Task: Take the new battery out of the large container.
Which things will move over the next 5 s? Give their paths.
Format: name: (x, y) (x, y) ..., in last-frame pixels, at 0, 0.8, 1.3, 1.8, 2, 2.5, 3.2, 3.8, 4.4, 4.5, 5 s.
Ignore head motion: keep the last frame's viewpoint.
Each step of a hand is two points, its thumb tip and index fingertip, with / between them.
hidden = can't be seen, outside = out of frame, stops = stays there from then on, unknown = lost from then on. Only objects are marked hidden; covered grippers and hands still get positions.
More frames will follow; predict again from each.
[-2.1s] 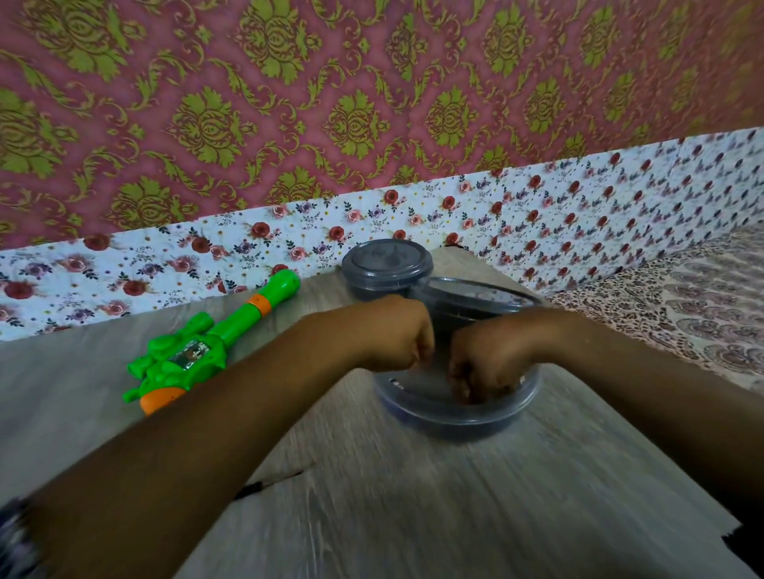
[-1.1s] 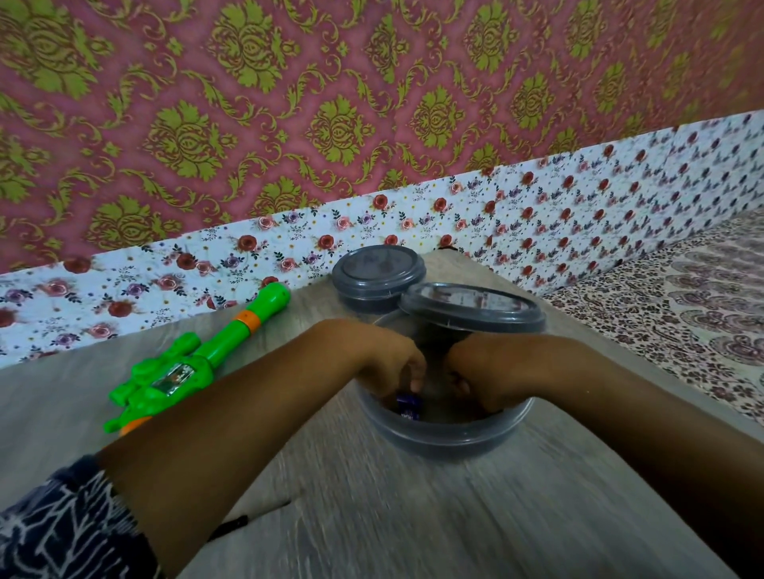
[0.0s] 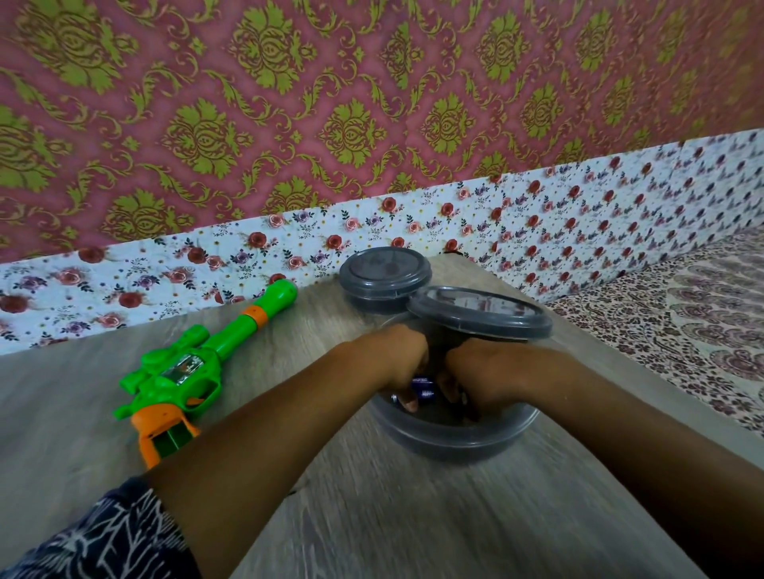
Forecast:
large clear plastic container: (454, 412) (454, 412) (454, 412) (454, 412) (454, 412) (454, 412) (434, 422) (447, 427) (458, 439) stops
large gray container lid: (480, 313) (480, 313) (480, 313) (480, 313) (480, 313) (474, 315) (458, 330) (462, 346) (458, 349) (456, 350) (465, 356)
purple AA battery: hidden (319, 418) (324, 454) (328, 447) stops
purple AA battery: (424, 388) (287, 401) (303, 433) (312, 433) (320, 444) (315, 450) stops
purple AA battery: hidden (261, 454) (273, 454) (283, 454) (287, 454) (277, 468) stops
left hand: (415, 405)/(415, 374) (300, 417)/(290, 434) (314, 449)/(306, 463) (319, 444)/(311, 435) (308, 444)/(307, 431) (349, 409)/(331, 364) (444, 423)/(397, 339) (435, 423)/(394, 329) (418, 449)/(421, 383) (419, 453)/(423, 387) (443, 350)/(407, 302)
right hand: (461, 407)/(447, 395) (317, 427)/(309, 411) (332, 449)/(326, 445) (333, 445)/(321, 440) (330, 446)/(320, 435) (409, 327)/(418, 301) (438, 425)/(434, 365) (429, 447)/(421, 337) (453, 432)/(462, 369) (455, 430)/(462, 371) (461, 309)/(456, 294)

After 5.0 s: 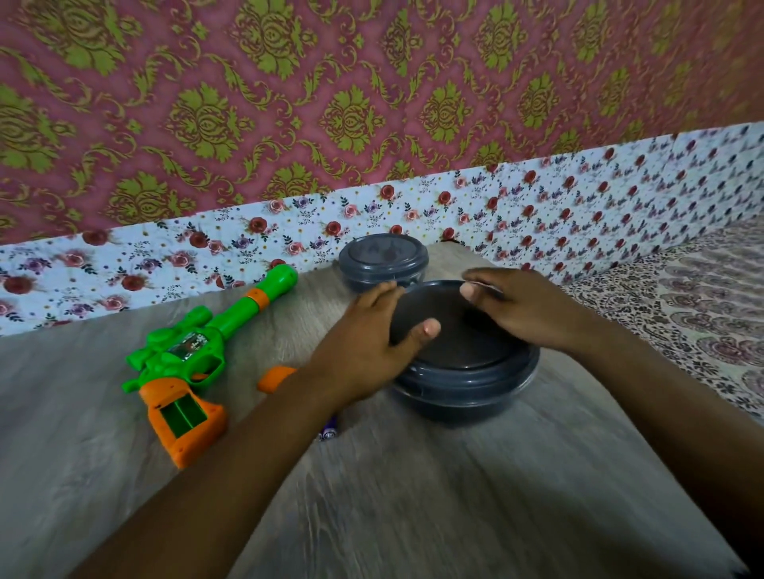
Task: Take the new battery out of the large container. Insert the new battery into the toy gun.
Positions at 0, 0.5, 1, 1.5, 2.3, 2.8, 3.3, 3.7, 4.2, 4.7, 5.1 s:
green and orange toy gun: (189, 347) (189, 347) (189, 347) (189, 347) (186, 348) (195, 346) (206, 325) (216, 317) (218, 314) (220, 311) (225, 313)
large clear plastic container: (460, 406) (460, 406) (464, 400) (499, 370) (488, 368) stops
large gray container lid: (460, 334) (458, 341) (458, 332) (486, 313) (450, 317) stops
purple AA battery: (325, 414) (325, 414) (325, 414) (325, 414) (327, 417) (338, 395) (320, 364) (187, 380) (191, 388) (199, 377) (194, 396)
left hand: (439, 322)/(405, 281) (439, 324)/(403, 283) (410, 312)/(383, 287) (445, 298)/(414, 278) (195, 363)/(144, 358) (209, 379)/(196, 396) (199, 372)/(194, 384) (137, 375)/(166, 368) (138, 374)/(168, 364) (140, 372)/(169, 361) (148, 368)/(173, 362)
right hand: (456, 285)/(452, 274) (435, 297)/(427, 282) (451, 289)/(454, 298) (483, 285)/(489, 292) (316, 421)/(318, 382) (337, 419)/(334, 392) (327, 374)/(320, 364) (193, 369)/(192, 373) (176, 398)/(170, 391) (182, 382)/(191, 371) (206, 380)/(188, 374)

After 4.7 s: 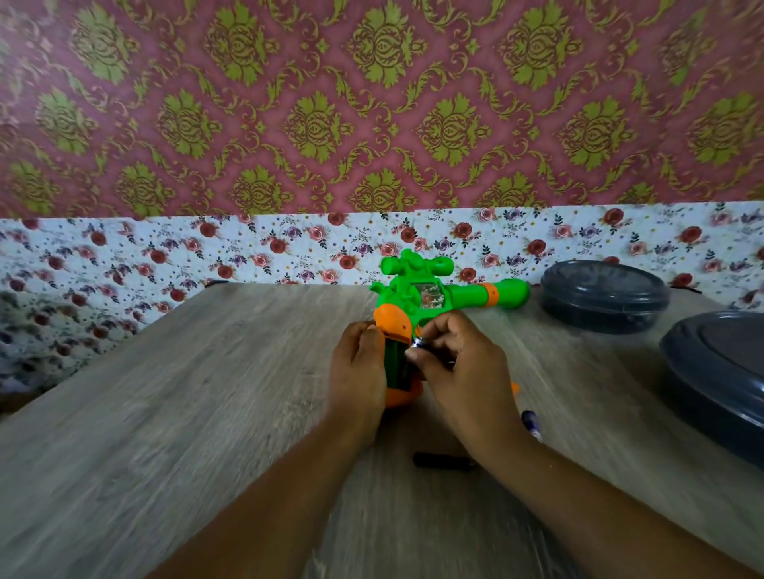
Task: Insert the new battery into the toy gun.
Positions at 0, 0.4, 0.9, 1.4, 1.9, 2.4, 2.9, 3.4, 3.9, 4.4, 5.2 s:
green and orange toy gun: (427, 297) (434, 300) (432, 300) (438, 302) (444, 301) (436, 302) stops
purple AA battery: (424, 345) (408, 364) (405, 371) (406, 371) (406, 373) (404, 370) hidden hidden hidden hidden hidden
purple AA battery: (531, 424) (531, 424) (531, 424) (531, 424) (530, 437) (460, 369) (423, 357) (407, 370) (414, 375) hidden hidden
left hand: (368, 327)/(389, 325) (376, 325)/(395, 327) (379, 325)/(397, 330) (383, 324)/(405, 331) (389, 322)/(403, 317) (362, 307)/(382, 308) (367, 302)/(405, 321) (362, 306)/(396, 314) (356, 308)/(394, 316) (385, 316)/(410, 333) (402, 350)/(411, 344)
right hand: (406, 346)/(420, 336) (421, 353)/(408, 341) (423, 375)/(406, 376) (495, 397)/(512, 383) (539, 463)/(511, 410) (471, 391)/(437, 355) (404, 363)/(400, 360) (404, 349)/(413, 348) (400, 379)/(394, 371) (403, 348)/(402, 323) (469, 429)/(473, 409)

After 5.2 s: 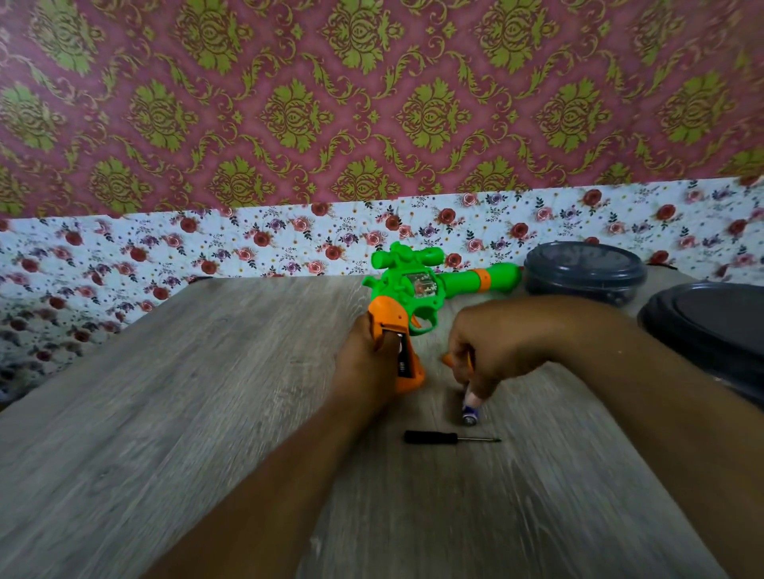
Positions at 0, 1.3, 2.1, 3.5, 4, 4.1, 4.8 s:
purple AA battery: (472, 405) (410, 340) (401, 352) (377, 336) (377, 335) (375, 335) (372, 345)
orange battery cover: (449, 359) (449, 359) (449, 359) (449, 359) (449, 359) (449, 359) (467, 364)
left hand: (390, 333)/(399, 327) (383, 326)/(398, 325) (387, 320)/(399, 332) (365, 324)/(383, 335) (364, 323)/(380, 340) (363, 323)/(383, 338) (353, 316)/(375, 321)
right hand: (457, 404)/(461, 386) (410, 345)/(404, 331) (388, 354)/(383, 342) (400, 346)/(384, 349) (396, 357)/(378, 360) (396, 353)/(376, 357) (475, 378)/(442, 348)

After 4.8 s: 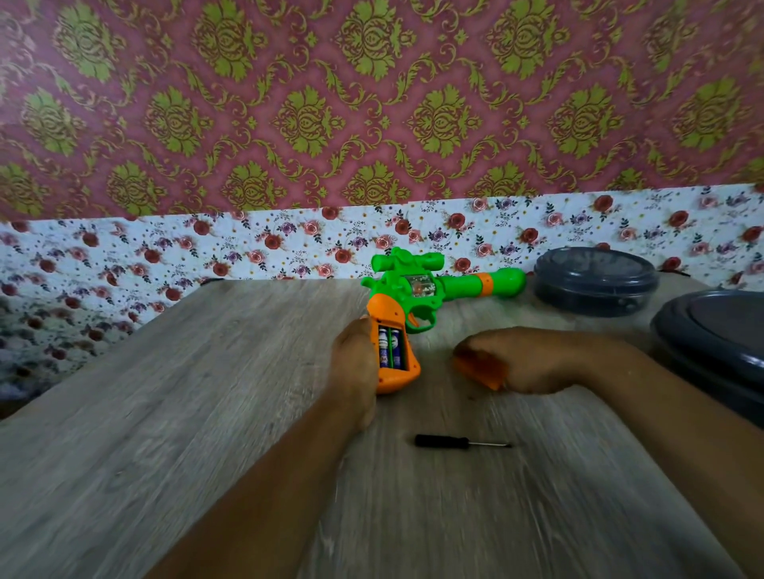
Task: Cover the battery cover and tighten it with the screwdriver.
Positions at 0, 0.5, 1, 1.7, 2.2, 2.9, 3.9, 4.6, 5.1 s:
green and orange toy gun: (419, 288) (415, 287) (420, 288) (420, 286) (418, 286) (421, 285) (422, 282) (437, 281) (444, 282)
orange battery cover: (480, 369) (404, 330) (384, 343) (386, 340) (381, 341) (383, 341) (389, 342) (392, 351) (397, 357)
left hand: (364, 319)/(386, 325) (370, 314)/(396, 321) (365, 306)/(400, 319) (363, 310)/(394, 319) (360, 307)/(395, 320) (366, 309)/(399, 314) (377, 308)/(391, 311) (389, 306)/(411, 309) (395, 305)/(411, 307)
right hand: (485, 383)/(452, 352) (393, 351)/(399, 313) (377, 354)/(370, 318) (389, 354)/(378, 322) (388, 355)/(378, 326) (414, 351)/(382, 330) (466, 401)/(464, 394) (386, 331)/(390, 335) (390, 332)/(395, 333)

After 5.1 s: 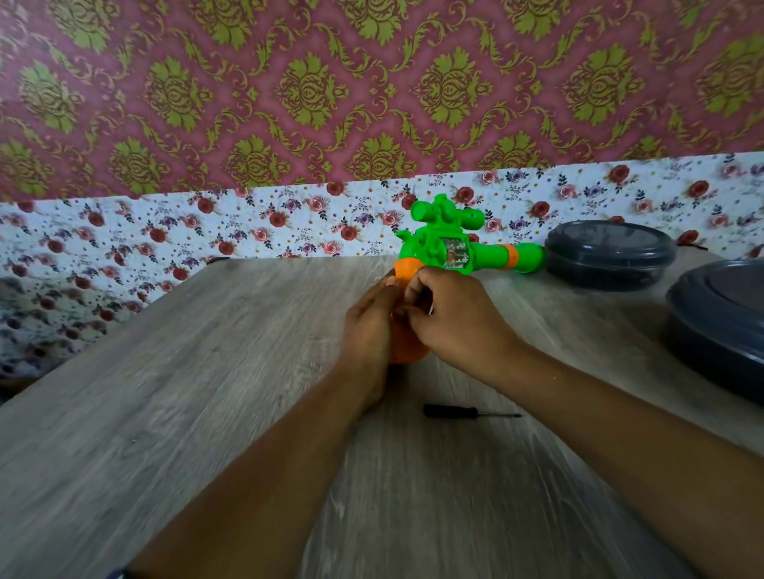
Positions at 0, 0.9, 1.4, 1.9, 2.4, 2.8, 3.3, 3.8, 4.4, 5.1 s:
green and orange toy gun: (452, 254) (449, 254) (439, 255) (435, 257) (403, 253) (404, 254) (398, 248) (394, 245) (396, 243) (401, 245)
orange battery cover: (405, 328) (403, 320) (401, 318) (398, 313) (397, 318) (393, 320) (391, 316) stops
small black screwdriver: (469, 413) (469, 413) (469, 413) (464, 407) (410, 277) (406, 264) (394, 261) (392, 271) (382, 285) (381, 288)
tiny metal screw: hidden (396, 315) (389, 311) (386, 308) (386, 310) (385, 311) (381, 307) (378, 308) stops
left hand: (402, 278)/(418, 281) (359, 265)/(405, 265) (360, 270)/(399, 274) (359, 273)/(388, 279) (367, 284)/(388, 287) stops
right hand: (398, 304)/(403, 305) (394, 308)/(414, 310) (418, 323)/(430, 323) (447, 414)/(461, 406) (404, 278)/(399, 259) (411, 268)/(408, 251) (394, 265)/(391, 247) (392, 273)/(383, 269) (369, 255)/(402, 266) (386, 290)/(376, 281)

